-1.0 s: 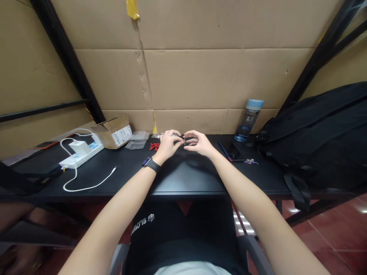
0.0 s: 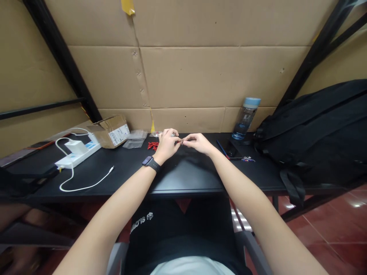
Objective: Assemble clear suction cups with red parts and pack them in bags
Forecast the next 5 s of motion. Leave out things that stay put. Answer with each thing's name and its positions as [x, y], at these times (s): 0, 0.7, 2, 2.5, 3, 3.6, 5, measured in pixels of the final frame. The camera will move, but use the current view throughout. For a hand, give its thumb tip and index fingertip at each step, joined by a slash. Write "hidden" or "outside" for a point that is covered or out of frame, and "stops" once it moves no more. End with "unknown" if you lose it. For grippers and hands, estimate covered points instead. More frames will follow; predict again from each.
clear suction cup: [182, 141] [185, 142] [189, 149] stops
clear suction cup: [201, 150] [201, 150] [201, 150] [201, 148] [201, 148] [200, 144] [182, 138]
small red part: [182, 141] [186, 142] [190, 146] [190, 146] [190, 146] [190, 146] hidden
small red part: hidden hidden hidden [156, 147] [158, 146] [165, 139] [180, 140]
left hand: [181, 142]/[181, 144] [181, 141]/[182, 139] [162, 141]/[168, 138] [156, 151]/[157, 148] [156, 149]/[157, 149] [165, 138]/[166, 139] [180, 139]/[180, 139]
right hand: [183, 144]/[183, 143] [188, 145]/[186, 146] [195, 143]/[194, 144] [202, 152]/[199, 145] [203, 153]/[199, 146] [202, 149]/[197, 143] [181, 146]/[184, 137]

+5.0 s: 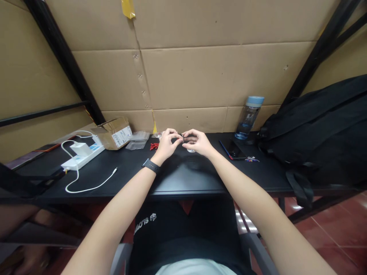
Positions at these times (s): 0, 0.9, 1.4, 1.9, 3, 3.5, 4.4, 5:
clear suction cup: [191, 150] [191, 150] hidden hidden [192, 149] [189, 142] [185, 144] [184, 141]
clear suction cup: [183, 139] [186, 143] [185, 151] [185, 157] [181, 152] [180, 140] [183, 144] [183, 141]
small red part: [182, 141] [185, 142] [186, 148] [186, 154] hidden [178, 140] [181, 144] [181, 141]
left hand: [182, 139]/[182, 139] [183, 141]/[183, 142] [185, 147]/[185, 147] [186, 157]/[186, 155] [177, 150]/[179, 150] [177, 140]/[178, 140] [181, 143]/[181, 143] [180, 140]/[181, 140]
right hand: [183, 146]/[186, 138] [183, 144]/[184, 144] [188, 147]/[186, 149] [188, 152]/[188, 153] [195, 146]/[194, 149] [193, 142]/[192, 144] [184, 143]/[186, 141] [185, 140]/[182, 134]

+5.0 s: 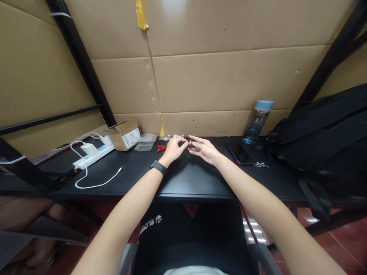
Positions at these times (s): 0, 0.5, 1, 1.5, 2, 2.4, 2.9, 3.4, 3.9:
clear suction cup: [190, 144] [193, 145] [199, 141] [202, 140] [206, 141] [203, 144] [200, 153] [198, 154] [194, 155]
clear suction cup: [189, 144] [192, 145] [198, 142] [201, 141] [205, 142] [201, 145] [199, 154] [198, 156] [194, 156]
small red part: hidden hidden hidden hidden hidden [204, 144] [201, 152] [200, 153] [197, 152]
small red part: [188, 144] [189, 144] [193, 143] [195, 142] [200, 144] hidden hidden hidden hidden
small clear plastic bag: hidden [146, 141] [147, 138] [149, 130] [194, 146] [187, 148] [190, 152] stops
left hand: [187, 143]/[187, 143] [186, 145]/[185, 143] [146, 138]/[145, 137] [146, 129]/[147, 129] [196, 160]/[198, 154] [191, 157]/[195, 157] [190, 165]/[196, 161] stops
right hand: [192, 143]/[189, 137] [191, 143]/[190, 138] [195, 143]/[193, 138] [197, 143]/[196, 137] [201, 147]/[200, 137] [200, 152]/[199, 144] [199, 163]/[200, 157] [197, 164]/[199, 159] [200, 160]/[196, 157]

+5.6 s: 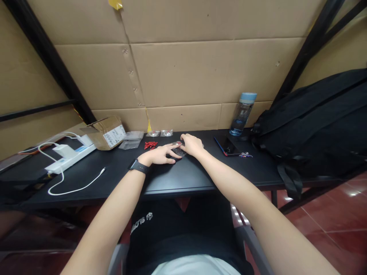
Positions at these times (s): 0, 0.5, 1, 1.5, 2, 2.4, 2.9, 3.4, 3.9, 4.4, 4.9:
clear suction cup: hidden hidden [177, 146] [177, 145] hidden hidden hidden [176, 146] [178, 140] [180, 134] [179, 133]
clear suction cup: hidden hidden [177, 148] [177, 146] hidden hidden hidden [176, 147] [178, 140] [180, 135] [179, 133]
small clear plastic bag: [179, 150] [179, 151] [176, 148] [176, 140] [176, 142] [174, 144] [173, 147] [176, 145] [177, 148] [180, 134] [180, 132]
left hand: [174, 162]/[182, 159] [174, 162]/[180, 159] [168, 151]/[172, 146] [170, 143]/[168, 144] [168, 145]/[170, 140] [168, 146]/[172, 143] [169, 150]/[173, 146] [170, 147]/[172, 143] [173, 149]/[172, 142] [143, 140]/[146, 137] [153, 149]/[152, 149]
right hand: [180, 145]/[181, 140] [180, 145]/[181, 141] [187, 147]/[184, 143] [183, 143]/[183, 144] [185, 144]/[180, 139] [182, 143]/[174, 142] [177, 149]/[172, 146] [180, 143]/[178, 144] [177, 149]/[176, 148] [185, 135]/[182, 135] [189, 128]/[187, 128]

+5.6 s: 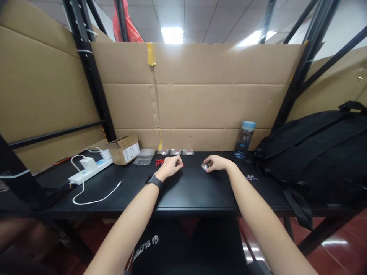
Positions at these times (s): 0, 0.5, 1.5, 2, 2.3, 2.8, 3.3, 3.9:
clear suction cup: [205, 166] [206, 167] [194, 156] [193, 156] [193, 157] [194, 158] [193, 156] [194, 170]
small red part: [183, 165] [184, 165] [191, 157] [191, 156] [191, 157] [192, 159] [192, 157] [194, 166]
left hand: [183, 165]/[183, 166] [184, 165]/[184, 165] [191, 157]/[191, 157] [192, 158]/[192, 158] [192, 158]/[192, 159] [190, 159]/[191, 159] [190, 155]/[191, 155] [193, 166]/[193, 167]
right hand: [208, 172]/[204, 165] [210, 173]/[206, 165] [195, 164]/[194, 153] [194, 165]/[192, 154] [193, 165]/[191, 154] [194, 160]/[195, 160] [195, 159]/[195, 161] [194, 163]/[194, 165]

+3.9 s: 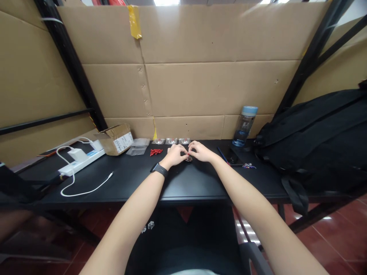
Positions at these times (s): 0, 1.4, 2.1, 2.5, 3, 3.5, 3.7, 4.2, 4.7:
clear suction cup: [189, 159] [199, 145] hidden hidden hidden hidden hidden hidden hidden
small red part: [189, 155] [199, 142] hidden hidden hidden hidden hidden hidden hidden
clear suction cup: hidden [202, 157] [192, 148] [186, 146] [185, 145] [184, 145] [184, 145] [185, 146] [186, 150]
small red part: hidden [170, 145] [181, 150] [184, 146] [184, 146] [183, 146] [182, 146] [184, 147] [185, 150]
left hand: [188, 156]/[188, 156] [172, 148]/[171, 147] [181, 150]/[182, 151] [183, 147]/[184, 146] [184, 148]/[185, 147] [183, 147]/[183, 147] stops
right hand: [189, 152]/[189, 154] [203, 161]/[200, 155] [193, 154]/[189, 146] [187, 152]/[186, 143] [185, 153]/[186, 142] [184, 153]/[186, 143] [184, 152]/[187, 145] [185, 151]/[187, 148] [184, 150]/[186, 151]

